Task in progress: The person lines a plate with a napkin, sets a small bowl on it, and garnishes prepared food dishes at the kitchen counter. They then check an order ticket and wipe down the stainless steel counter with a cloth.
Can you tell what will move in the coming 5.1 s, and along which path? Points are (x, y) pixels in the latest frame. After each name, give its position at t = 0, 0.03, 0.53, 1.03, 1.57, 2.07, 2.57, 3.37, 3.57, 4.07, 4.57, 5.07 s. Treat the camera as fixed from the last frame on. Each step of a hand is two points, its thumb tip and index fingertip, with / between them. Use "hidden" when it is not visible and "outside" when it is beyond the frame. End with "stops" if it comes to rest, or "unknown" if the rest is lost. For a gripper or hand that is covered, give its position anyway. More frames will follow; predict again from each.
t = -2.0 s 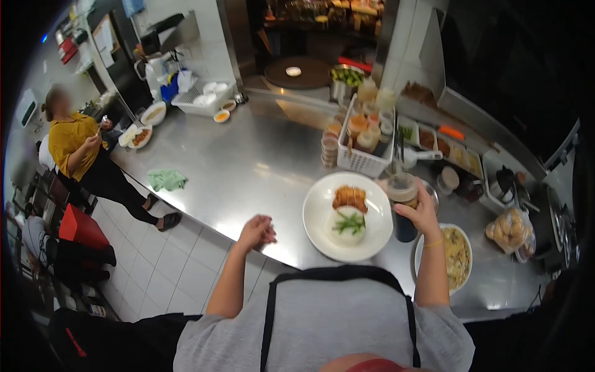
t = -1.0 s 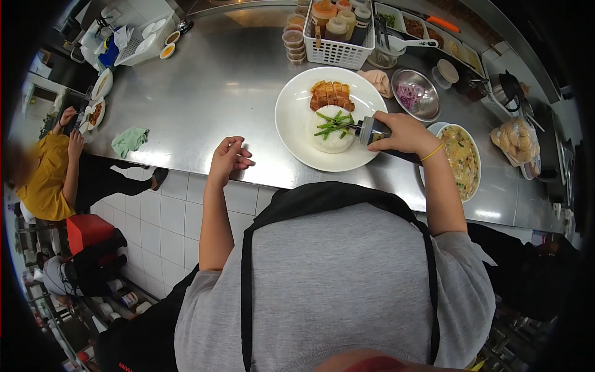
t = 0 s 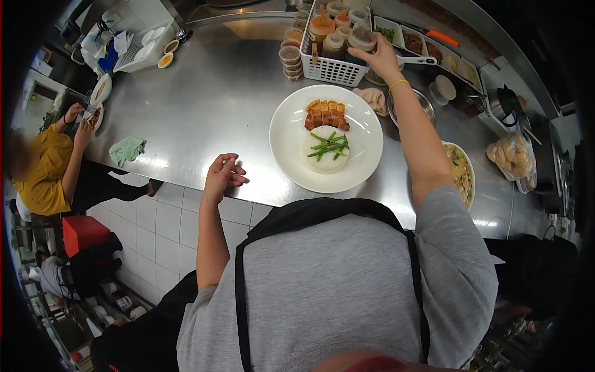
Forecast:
metal tongs: (381, 45) (381, 45) (380, 41) (391, 70) (386, 92) (345, 118) (343, 117) (337, 116) (341, 114) stops
right hand: (350, 51)/(368, 35) (349, 54)/(367, 36) (375, 47)/(389, 42) (387, 62)/(400, 66) (376, 104)/(382, 86) (338, 133)/(341, 120) (336, 134)/(340, 123) (330, 133)/(333, 123) (334, 133)/(338, 122) stops

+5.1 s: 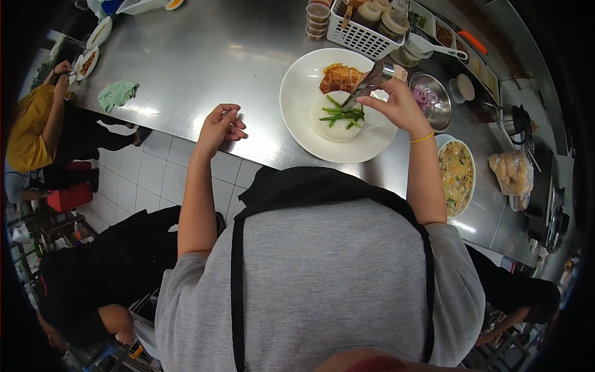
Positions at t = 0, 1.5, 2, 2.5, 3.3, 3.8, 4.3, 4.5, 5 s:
metal tongs: (369, 84) (376, 82) (314, 76) (308, 76) (300, 76) (343, 36) (452, 25) (432, 28) (415, 33)
right hand: (360, 100)/(363, 90) (367, 95)/(366, 84) (313, 92)/(312, 78) (312, 94)/(305, 84) (306, 95)/(302, 87) (339, 57)/(339, 45) (440, 24)/(456, 30) (419, 29)/(437, 34) (409, 68)/(412, 65)

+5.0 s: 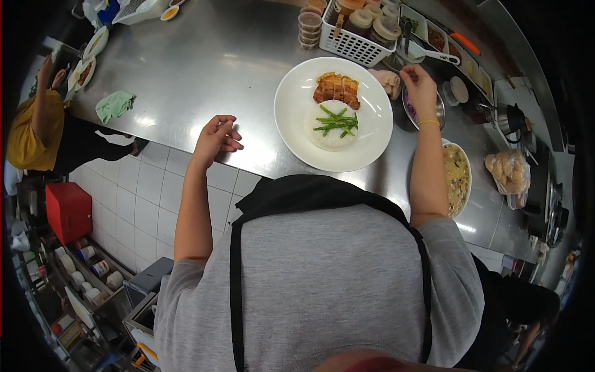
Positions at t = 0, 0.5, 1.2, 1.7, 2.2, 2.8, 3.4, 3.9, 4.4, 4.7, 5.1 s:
white plate of rice, chicken and green beans: (333, 114) (334, 115) (305, 120) (307, 117) (307, 119) (258, 89) (229, 33) (235, 25) stops
pale pink cloth: (387, 82) (384, 79) (321, 53) (350, 75) (374, 156) (316, 161) (333, 134) (358, 98) stops
left hand: (231, 121)/(235, 120) (293, 133)/(292, 126) (264, 77)/(267, 74) (264, 77)/(268, 74) (267, 80)/(265, 78) (205, 85)/(205, 88) (186, 61)/(184, 64) (214, 57)/(213, 62) (256, 95)/(253, 95) (260, 108)/(258, 108) (261, 110)/(261, 108)
right hand: (401, 74)/(405, 71) (390, 80)/(391, 76) (291, 64)/(292, 59) (339, 81)/(340, 78) (365, 129)/(368, 129) (315, 157)/(315, 153) (331, 126)/(332, 120) (438, 77)/(437, 70) (497, 60)/(500, 58) (499, 59)/(501, 59) (503, 66)/(505, 64)

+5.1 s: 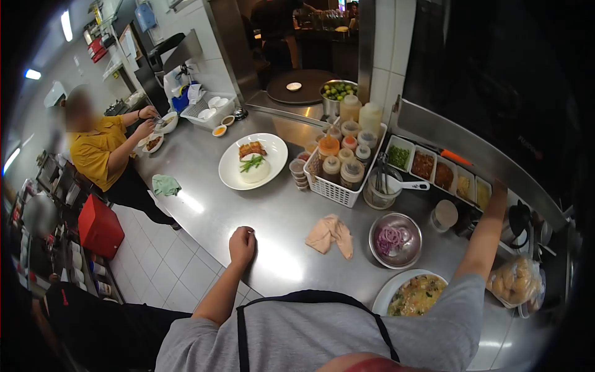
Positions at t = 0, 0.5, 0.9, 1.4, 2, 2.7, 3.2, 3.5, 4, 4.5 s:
white plate of rice, chicken and green beans: (253, 161) (253, 161) (253, 161) (253, 161) (260, 139) stops
wooden clothespin: hidden (390, 175) (275, 172) (262, 187) (261, 159) stops
left hand: (251, 233)/(251, 232) (247, 219)/(247, 218) (245, 218)/(245, 217) (235, 193)/(237, 192) (245, 167)/(248, 161) (242, 227)/(243, 216) (243, 227)/(245, 218) (244, 226)/(246, 220) (245, 224)/(247, 221) (250, 222)/(252, 217)
right hand: (497, 163)/(500, 160) (399, 177)/(398, 174) (262, 177)/(263, 173) (257, 208)/(256, 187) (262, 266)/(264, 258) (262, 264)/(264, 257) (332, 268)/(338, 259) (474, 307)/(482, 310) (466, 326)/(459, 322) (457, 314)/(446, 314)

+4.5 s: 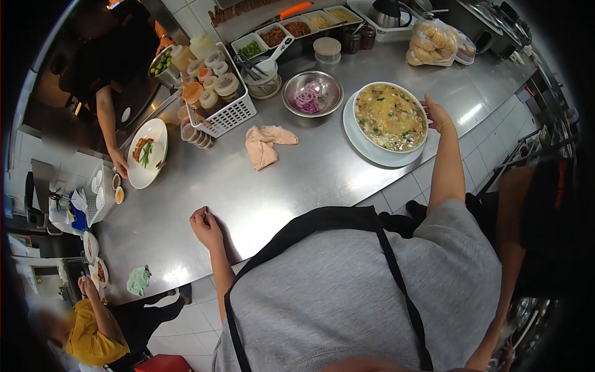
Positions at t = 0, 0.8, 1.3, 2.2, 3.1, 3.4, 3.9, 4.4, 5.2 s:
pale pink cloth: (267, 144) (267, 144) (267, 144) (267, 144) (277, 133) (273, 138) (266, 139) (266, 139) (210, 211)
large white bowl of soup: (390, 117) (391, 116) (388, 122) (347, 155) (370, 123) (370, 123) (375, 121) (356, 114) (338, 112)
pale blue-white underplate: (370, 147) (376, 149) (377, 158) (314, 186) (344, 149) (344, 149) (353, 153) (338, 142) (299, 119)
steel bowl of sliced red onion: (312, 94) (312, 94) (312, 94) (312, 94) (312, 94) (310, 84) (400, 61) (402, 66) (402, 66)
left hand: (208, 214)/(205, 209) (354, 138)/(352, 140) (347, 141)/(344, 140) (309, 175)/(298, 167) (286, 140)/(277, 128) (268, 153)/(263, 142) (330, 130)/(328, 134) (309, 123)/(307, 128) (214, 213)/(203, 212)
right hand: (425, 93)/(417, 103) (420, 92)/(409, 100) (423, 102)/(409, 106) (393, 136)/(384, 135) (357, 66)/(360, 59) (327, 76)/(328, 67) (417, 69)/(416, 66) (375, 15)/(373, 5) outside

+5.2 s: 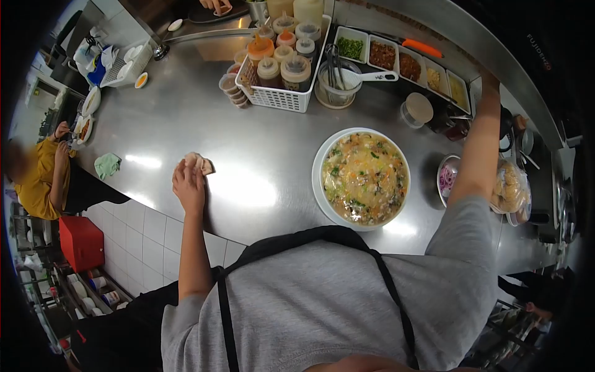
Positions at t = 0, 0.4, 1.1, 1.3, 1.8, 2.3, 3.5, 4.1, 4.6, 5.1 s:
pale pink cloth: (198, 165) (199, 164) (220, 182) (273, 234) (413, 243) (408, 239) stops
wooden clothespin: hidden (365, 101) (310, 148) stops
large white bowl of soup: (364, 179) (364, 179) (364, 179) (364, 179) (364, 179) (366, 177) (352, 181) stops
pale blue-white underplate: (319, 180) (319, 180) (319, 180) (319, 180) (319, 180) (328, 216) hidden (307, 188) stops
steel bowl of sliced red onion: (450, 180) (450, 180) (450, 180) (450, 180) (450, 180) (450, 186) (427, 215) (427, 215) hidden hidden
squeeze bottle of brown oil: (269, 73) (269, 73) (269, 73) (269, 73) (269, 73) (269, 73) (278, 61) (305, 102) (419, 193) (407, 181)
left hand: (200, 169)/(193, 160) (199, 169)/(194, 160) (215, 183)/(213, 178) (268, 234)/(274, 215) (304, 204)/(310, 204) (317, 180)/(318, 186) (175, 169)/(177, 167) stops
right hand: (480, 50)/(484, 45) (381, 94)/(377, 85) (267, 216)/(251, 180) (268, 241)/(262, 205) (430, 226)/(436, 218) (450, 205)/(451, 204) (252, 81)/(268, 61) (315, 80)/(330, 61) (398, 201)/(410, 181) (381, 186)/(396, 160)

